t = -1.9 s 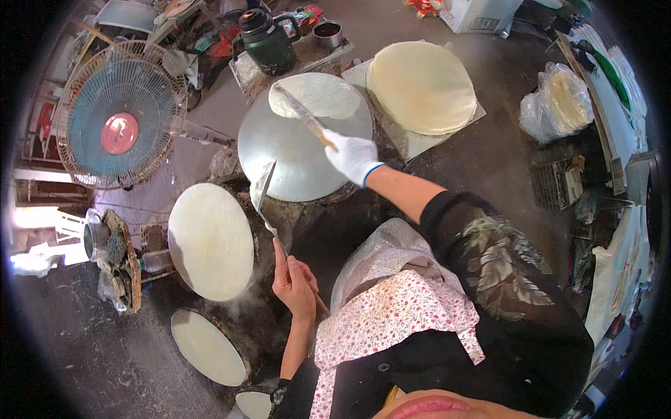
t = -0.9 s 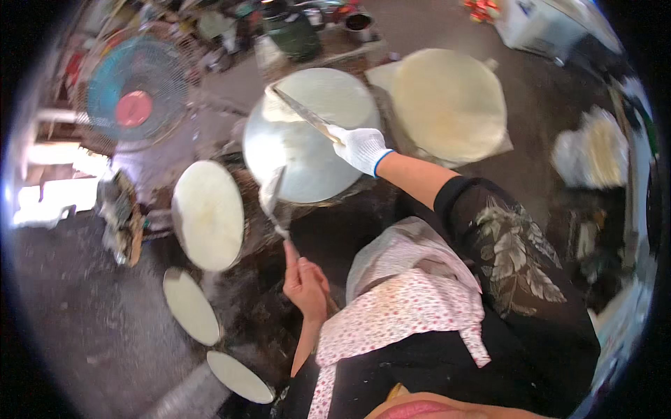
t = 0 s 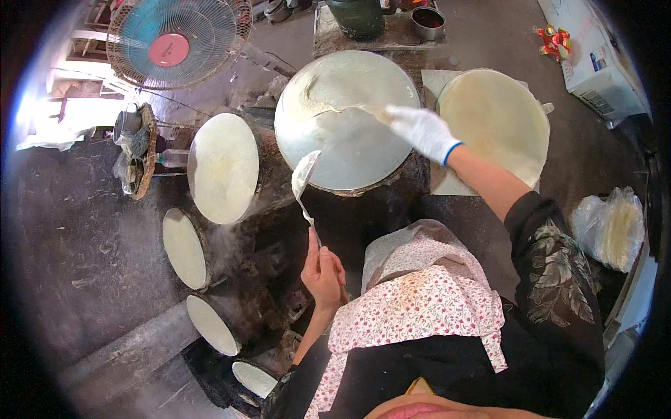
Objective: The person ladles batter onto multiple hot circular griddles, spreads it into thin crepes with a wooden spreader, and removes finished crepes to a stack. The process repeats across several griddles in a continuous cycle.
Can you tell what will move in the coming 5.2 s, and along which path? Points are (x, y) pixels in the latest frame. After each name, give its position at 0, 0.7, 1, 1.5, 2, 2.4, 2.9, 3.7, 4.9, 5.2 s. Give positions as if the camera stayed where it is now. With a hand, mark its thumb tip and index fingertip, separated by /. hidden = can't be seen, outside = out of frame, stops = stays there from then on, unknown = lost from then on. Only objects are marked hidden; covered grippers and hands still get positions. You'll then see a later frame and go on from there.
metal ladle with wooden handle: (312, 224) (313, 229) (314, 230) (278, 181) (302, 213) (227, 232) (201, 268) (249, 263) (277, 270) (281, 271)
long flat wooden spreader: (362, 111) (338, 138) (330, 133) (348, 148) (361, 151) (344, 150) (332, 169) (338, 177) (371, 151) (391, 151)
left hand: (324, 248)/(312, 226) (325, 250)/(312, 231) (325, 252)/(313, 235) (287, 190)/(275, 176) (314, 229)/(302, 213) (249, 255)/(226, 227) (218, 286)/(197, 265) (254, 285)/(247, 265) (288, 296)/(274, 271) (292, 296)/(280, 272)
right hand: (384, 119)/(377, 105) (375, 141)/(366, 132) (376, 142)/(366, 135) (392, 144)/(380, 135) (421, 165)/(407, 152) (366, 206)/(364, 175) (329, 206)/(334, 177) (339, 216)/(345, 192) (381, 196)/(376, 173) (392, 199)/(394, 179)

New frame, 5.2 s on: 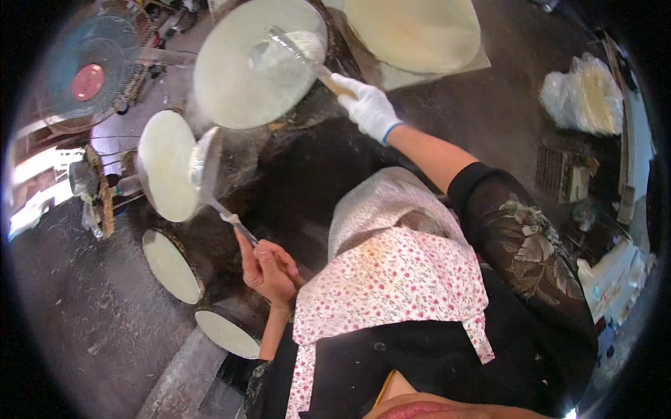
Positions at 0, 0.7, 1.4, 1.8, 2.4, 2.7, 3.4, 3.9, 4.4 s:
metal ladle with wooden handle: (236, 222) (250, 195) (247, 207) (248, 209) (206, 168) (219, 122) (205, 169) (208, 202) (204, 229)
long flat wooden spreader: (310, 64) (312, 68) (286, 37) (287, 66) (293, 66) (308, 68) (315, 53) (277, 98) (296, 79)
left hand: (259, 247)/(236, 224) (270, 223)/(250, 199) (265, 232)/(248, 209) (266, 236)/(249, 214) (212, 179)/(203, 160) (211, 119)/(214, 104) (201, 167)/(204, 145) (201, 205)/(205, 182) (199, 235)/(201, 214)
right hand: (332, 109)/(326, 90) (346, 109)/(343, 83) (315, 62)/(313, 50) (320, 95)/(320, 80) (319, 81)/(317, 67) (343, 100)/(338, 79) (333, 82)/(329, 70) (316, 140)/(317, 118) (312, 109)/(311, 89)

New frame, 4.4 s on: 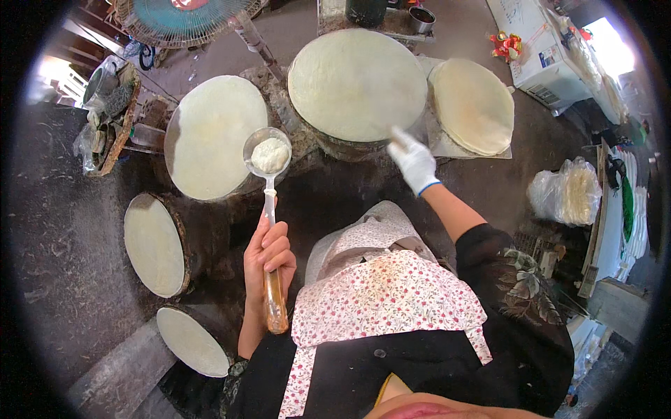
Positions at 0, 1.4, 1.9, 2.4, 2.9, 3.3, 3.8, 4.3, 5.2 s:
metal ladle with wooden handle: (269, 215) (348, 233) (362, 242) (327, 380) outside (421, 417) (457, 389) stops
long flat wooden spreader: (386, 117) (397, 88) (391, 60) (285, 230) (303, 391) (373, 388) (376, 333) (370, 330) (386, 343)
left hand: (260, 220)/(274, 198) (351, 245)/(349, 215) (354, 241)/(347, 231) (316, 382)/(320, 380) outside (428, 416)/(431, 417) (463, 385)/(458, 391) (462, 383)/(462, 386) (458, 383)/(460, 385)
right hand: (390, 148)/(392, 131) (415, 102)/(405, 102) (415, 93)/(403, 73) (341, 240)/(320, 223) (323, 372)/(324, 370) (339, 379)/(341, 380) (345, 347)/(344, 345) (342, 343)/(342, 343) (348, 350)/(353, 351)

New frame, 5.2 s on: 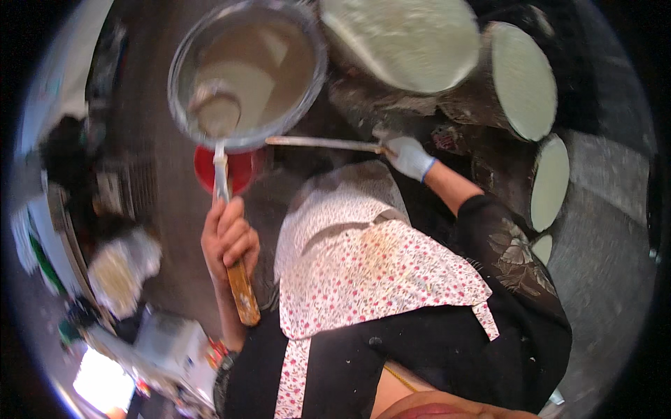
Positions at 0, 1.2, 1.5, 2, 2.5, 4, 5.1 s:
metal ladle with wooden handle: (222, 189) (247, 125) (327, 86) (441, 59) (461, 59) (472, 102) (449, 89)
long flat wooden spreader: (330, 144) (542, 11) (569, 101) (565, 99) (559, 74) hidden (431, 216)
thin round crepe: (404, 38) outside (501, 60) (503, 71) (507, 73) (454, 331) (442, 303)
thin round crepe: (522, 81) (522, 81) (522, 81) hidden hidden (443, 330) hidden
left hand: (216, 198)/(218, 214) (226, 146)/(224, 183) (295, 104)/(296, 143) (422, 60)/(438, 89) (445, 58)/(465, 84) (462, 81)/(455, 86) (443, 69)/(431, 72)
right hand: (390, 145)/(380, 137) (518, 19)/(511, 23) (543, 98)/(537, 102) (553, 112)/(549, 116) (546, 96)/(542, 102) (465, 335)/(466, 335) (418, 256)/(422, 254)

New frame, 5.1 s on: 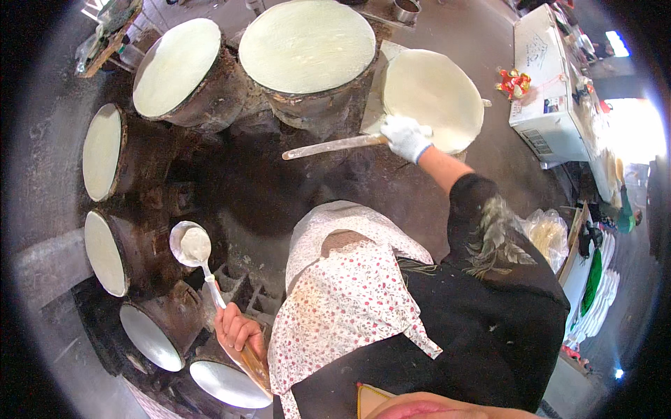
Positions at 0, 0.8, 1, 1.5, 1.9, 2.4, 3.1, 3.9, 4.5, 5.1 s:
metal ladle with wooden handle: (218, 296) (231, 310) (241, 318) (302, 345) (355, 332) (342, 338) outside outside (234, 359) (233, 358)
long flat wooden spreader: (341, 145) (358, 142) (358, 148) (253, 295) (308, 355) (327, 339) outside (270, 418) (204, 348) (202, 330)
thin round crepe: (433, 98) (451, 89) (451, 89) hidden hidden hidden hidden hidden hidden hidden
left hand: (213, 310)/(221, 327) (232, 324)/(242, 342) (241, 330)/(250, 345) (305, 355)/(296, 346) (350, 341)/(346, 341) (341, 341)/(344, 341) outside outside/(318, 417) (233, 364)/(231, 363) (240, 356)/(232, 364)
right hand: (389, 139)/(386, 134) (399, 118)/(400, 116) (400, 124)/(398, 121) (295, 262)/(265, 274) (304, 335)/(300, 334) (323, 327)/(320, 325) (304, 407)/outside (275, 392)/(265, 398) (204, 326)/(202, 330) (213, 313)/(204, 311)

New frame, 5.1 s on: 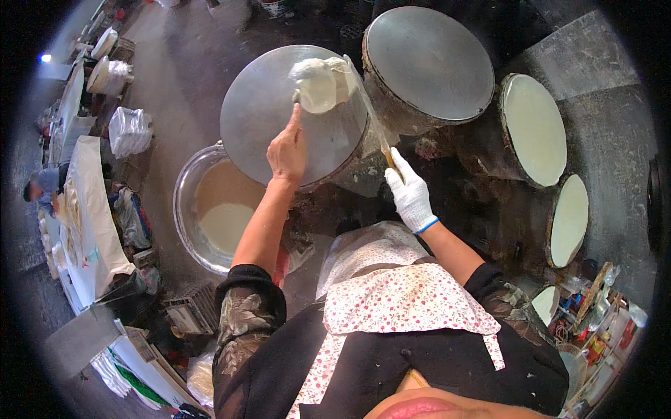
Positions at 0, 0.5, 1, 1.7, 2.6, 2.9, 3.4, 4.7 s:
metal ladle with wooden handle: (299, 113) (238, 171) (252, 210) (244, 219) (258, 244) (265, 245) (265, 252) (269, 264)
long flat wooden spreader: (372, 115) (366, 111) (315, 89) (302, 90) (295, 85) (291, 83) (247, 129) (270, 148)
left hand: (295, 129)/(291, 104) (247, 180)/(229, 154) (259, 228)/(251, 208) (256, 238)/(257, 222) (266, 252)/(271, 241) (274, 252)/(280, 242) (277, 261)/(281, 249) (278, 268)/(279, 258)
right hand: (387, 174)/(394, 152) (364, 147)/(370, 133) (340, 131)/(342, 115) (339, 123)/(338, 108) (311, 120)/(304, 105) (313, 116)/(302, 101) (294, 138)/(279, 129) (303, 134)/(291, 130)

